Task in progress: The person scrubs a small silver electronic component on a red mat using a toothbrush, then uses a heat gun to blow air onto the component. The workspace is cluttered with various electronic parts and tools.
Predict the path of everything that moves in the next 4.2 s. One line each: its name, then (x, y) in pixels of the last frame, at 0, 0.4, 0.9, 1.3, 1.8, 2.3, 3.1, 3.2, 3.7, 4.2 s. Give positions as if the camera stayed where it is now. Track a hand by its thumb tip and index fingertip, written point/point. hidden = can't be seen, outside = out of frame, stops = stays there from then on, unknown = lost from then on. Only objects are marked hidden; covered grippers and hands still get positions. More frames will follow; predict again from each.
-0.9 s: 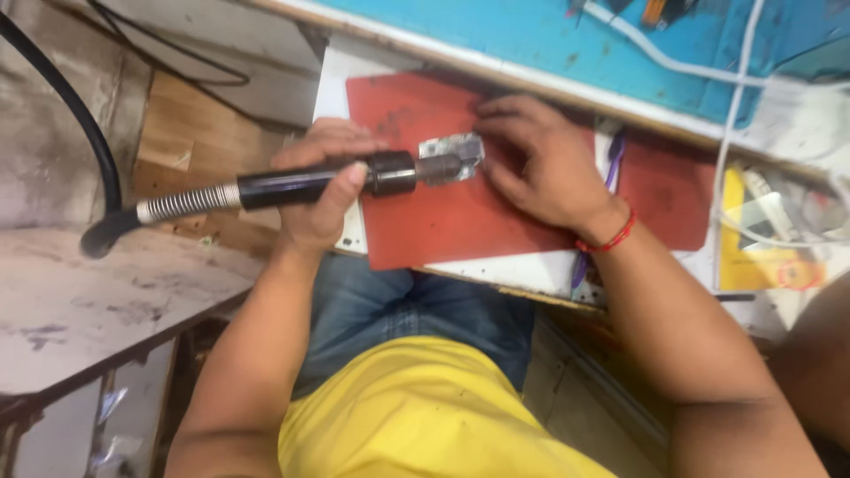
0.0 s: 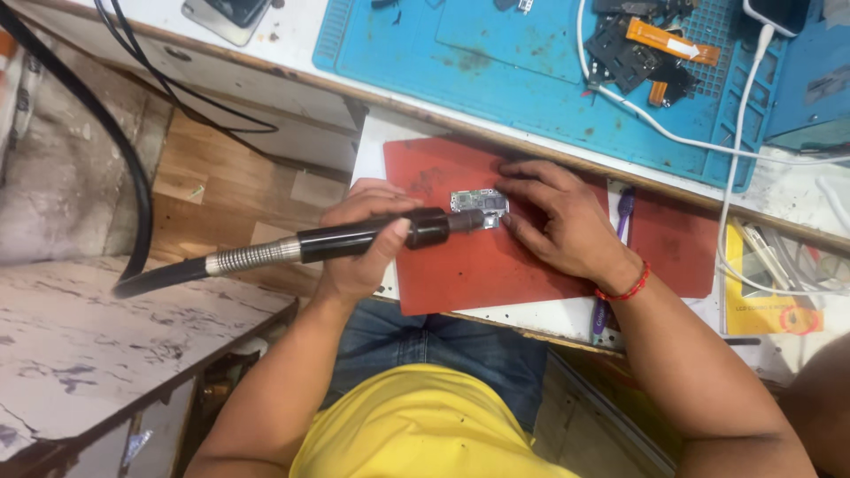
black hot air gun: (361, 238) (364, 230) (352, 239) (361, 252) (370, 248) (359, 246) (336, 240) (360, 251) (357, 253) (345, 253)
left hand: (398, 218)/(404, 202) (402, 213)/(408, 195) (401, 224)/(405, 203) (406, 234)/(406, 210) (414, 234)/(416, 211) (405, 233)/(405, 209) (395, 219)/(393, 199) (402, 230)/(399, 213) stops

